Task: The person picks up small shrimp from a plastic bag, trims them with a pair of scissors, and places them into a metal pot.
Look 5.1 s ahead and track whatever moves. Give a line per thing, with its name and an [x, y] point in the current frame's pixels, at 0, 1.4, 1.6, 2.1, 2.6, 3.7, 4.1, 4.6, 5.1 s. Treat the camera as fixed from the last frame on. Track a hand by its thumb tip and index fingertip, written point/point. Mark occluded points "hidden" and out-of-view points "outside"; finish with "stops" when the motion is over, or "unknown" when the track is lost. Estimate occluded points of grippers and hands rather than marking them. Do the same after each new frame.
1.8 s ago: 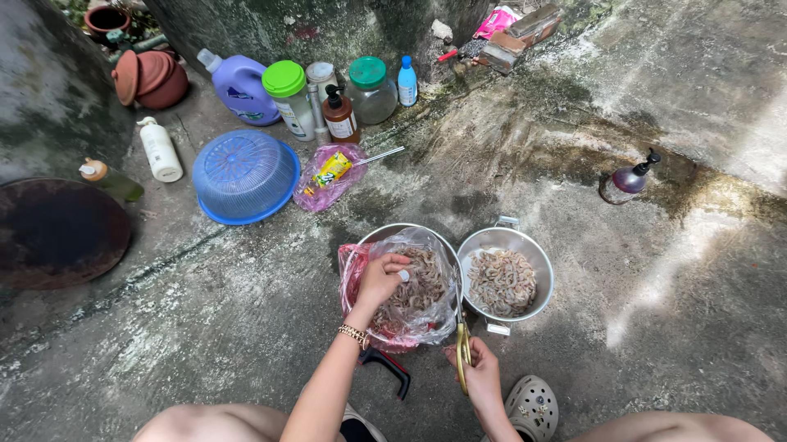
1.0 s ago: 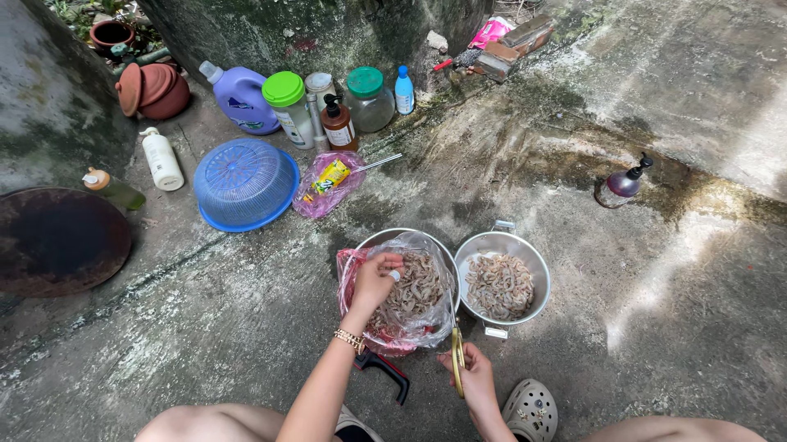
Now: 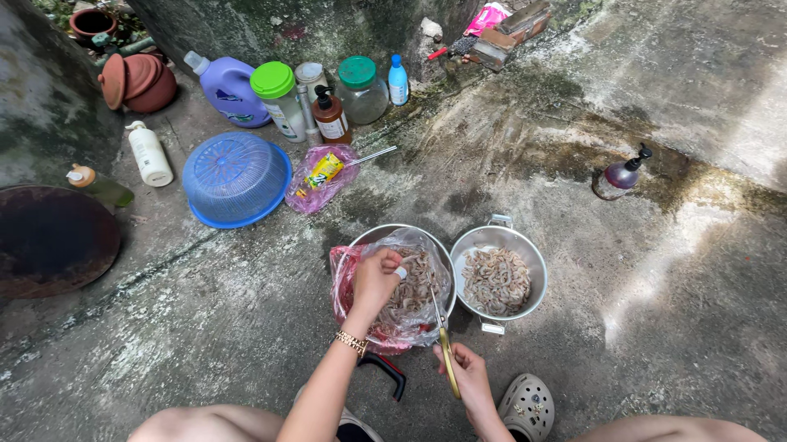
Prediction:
gold-handled scissors: [444, 339] [405, 359] [400, 356] [416, 344] [409, 347] [392, 348] [394, 348] [399, 358] [399, 360]
small shrimp: [403, 260] [362, 303] [360, 306] hidden hidden hidden hidden hidden hidden
small shrimp: hidden hidden hidden hidden hidden [364, 314] [361, 314] [429, 270] hidden
left hand: [407, 271]/[403, 266] [346, 303]/[345, 292] [350, 312]/[350, 299] [356, 304]/[359, 297] [340, 314]/[339, 277] [359, 315]/[358, 309] [352, 315]/[353, 310] [423, 272]/[423, 257] [404, 301]/[408, 296]
right hand: [438, 348]/[438, 362] [407, 371]/[401, 383] [400, 367]/[397, 380] [419, 351]/[410, 369] [412, 358]/[405, 374] [385, 361]/[393, 368] [391, 357]/[398, 377] [392, 361]/[395, 376] [394, 364]/[402, 382]

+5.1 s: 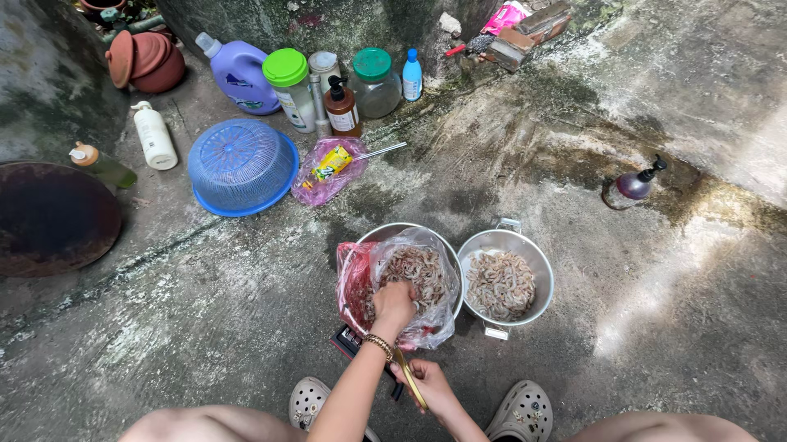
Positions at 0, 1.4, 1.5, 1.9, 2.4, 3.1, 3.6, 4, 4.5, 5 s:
gold-handled scissors: [401, 361] [401, 360] [404, 358] [407, 367] [412, 375] [403, 362] [398, 353] [401, 354] [396, 355] [412, 367]
small shrimp: hidden [369, 318] [370, 317] [451, 274] hidden hidden hidden hidden hidden hidden
small shrimp: hidden hidden hidden hidden hidden [364, 303] [370, 312] [395, 299] hidden hidden
left hand: [408, 302]/[413, 297] [360, 321]/[366, 312] [356, 324]/[366, 312] [441, 278]/[447, 268] [428, 288]/[432, 288] [356, 310]/[356, 298] [365, 313]/[366, 306] [387, 299]/[390, 289] [382, 292]/[388, 288] [379, 296]/[393, 280]
right hand: [396, 365]/[402, 384] [399, 367]/[403, 386] [400, 365]/[405, 386] [398, 366]/[398, 380] [401, 371]/[405, 383] [399, 372]/[395, 381] [395, 361]/[397, 378] [398, 360]/[400, 380] [393, 363]/[399, 384] [407, 379]/[413, 400]

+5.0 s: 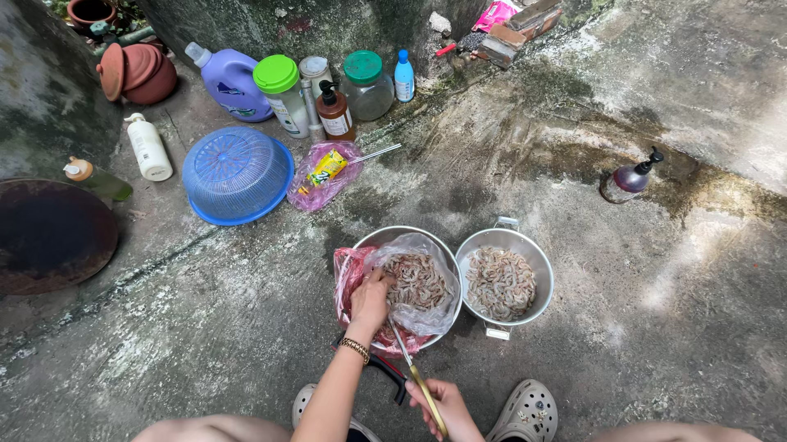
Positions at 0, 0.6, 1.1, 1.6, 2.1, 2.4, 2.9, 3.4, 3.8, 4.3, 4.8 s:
gold-handled scissors: [414, 372] [431, 376] [426, 379] [423, 380] [419, 384] [418, 383] [416, 387] [417, 389] [418, 388] [424, 378] [400, 372]
small shrimp: hidden hidden hidden hidden hidden hidden hidden hidden hidden [374, 295] [362, 321]
left hand: [378, 301]/[392, 284] [393, 286]/[394, 278] [382, 275]/[388, 268] [394, 279]/[397, 275] [402, 268]/[406, 257] [416, 261]/[415, 253] [389, 285]/[392, 277] [397, 301]/[401, 289] [386, 289]/[398, 273] [375, 298]/[369, 291] [353, 324]/[355, 319]
right hand: [410, 384]/[417, 405] [425, 391]/[430, 409] [420, 396]/[426, 411] [417, 395]/[424, 409] [413, 396]/[426, 410] [413, 397]/[425, 411] [409, 402]/[424, 416] [411, 404]/[423, 415] [413, 403]/[425, 414] [420, 393]/[421, 404] [399, 379]/[397, 396]

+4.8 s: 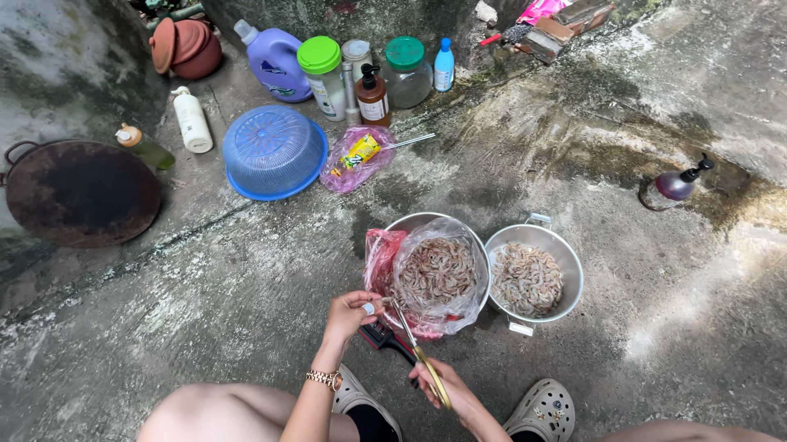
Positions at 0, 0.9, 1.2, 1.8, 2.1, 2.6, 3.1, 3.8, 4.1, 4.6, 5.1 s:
gold-handled scissors: [419, 355] [421, 349] [419, 347] [422, 350] [432, 346] [479, 338] [475, 337] [472, 335] stops
small shrimp: [385, 301] [386, 297] [395, 286] hidden hidden hidden hidden hidden hidden hidden hidden
left hand: [376, 303]/[378, 299] [369, 306]/[381, 294] [388, 293]/[391, 282] [420, 278]/[423, 255] [391, 292]/[396, 270] [430, 270]/[440, 260] [441, 269]/[444, 252] [417, 258]/[421, 245] [427, 288]/[427, 281] [418, 282]/[428, 272] [428, 269]/[425, 265]
right hand: [418, 361]/[413, 377] [422, 353]/[414, 376] [415, 354]/[413, 372] [419, 358]/[419, 374] [432, 355]/[426, 373] [479, 347]/[458, 356] [471, 344]/[454, 355] [467, 343]/[453, 356] [464, 345]/[450, 357] stops

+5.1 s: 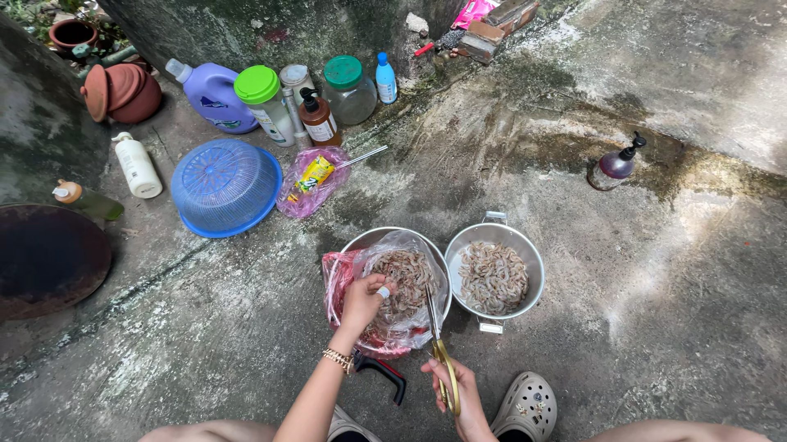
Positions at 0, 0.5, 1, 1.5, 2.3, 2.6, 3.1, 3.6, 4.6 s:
gold-handled scissors: [438, 347] [418, 359] [393, 373] [391, 373] [391, 370] [395, 367] [393, 367] [407, 388] [402, 368]
small shrimp: [390, 285] [367, 292] [354, 328] [353, 336] [355, 335] [352, 325] [435, 267] hidden hidden
left hand: [393, 287]/[390, 284] [360, 295]/[365, 288] [347, 331]/[352, 322] [349, 334]/[351, 327] [353, 332]/[354, 330] [347, 323]/[352, 320] [439, 269]/[443, 262] [424, 272]/[427, 273] [344, 305]/[344, 299]
right hand: [433, 361]/[425, 373] [416, 376]/[411, 380] [390, 391]/[389, 393] [384, 386]/[391, 394] [386, 383]/[398, 397] [393, 375]/[395, 394] [391, 376]/[393, 393] [394, 381]/[396, 390] [401, 380]/[394, 384]

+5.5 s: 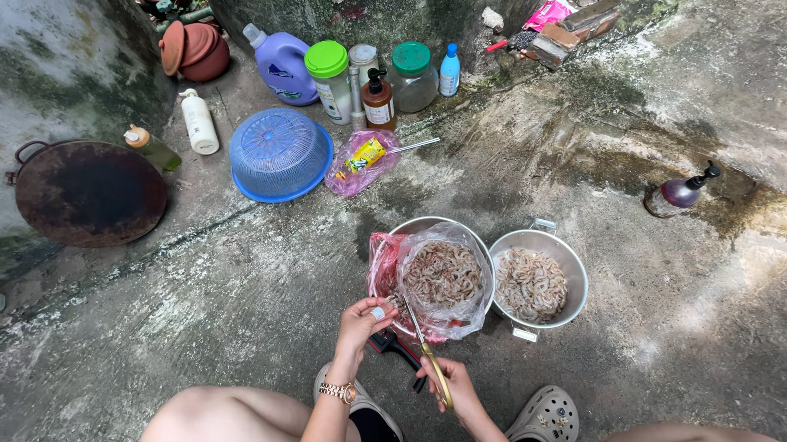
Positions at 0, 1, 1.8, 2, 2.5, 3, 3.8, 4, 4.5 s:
gold-handled scissors: [427, 351] [429, 350] [462, 339] [467, 339] [469, 338] [460, 345] [454, 310] [452, 326] [420, 348]
small shrimp: hidden hidden hidden hidden hidden [419, 269] [395, 285] [388, 279] [391, 300]
left hand: [386, 305]/[387, 301] [411, 253]/[415, 244] [402, 290]/[417, 289] [407, 268]/[422, 261] [415, 266]/[423, 267] [420, 271]/[422, 266] [393, 281]/[396, 276] [384, 276]/[387, 270] [387, 299]/[391, 296]
right hand: [426, 359]/[420, 378] [427, 363]/[426, 370] [458, 351]/[447, 360] [462, 348]/[450, 358] [463, 348]/[451, 357] [454, 358]/[446, 362] [474, 319]/[434, 337] [467, 331]/[434, 351] [420, 360]/[413, 368]

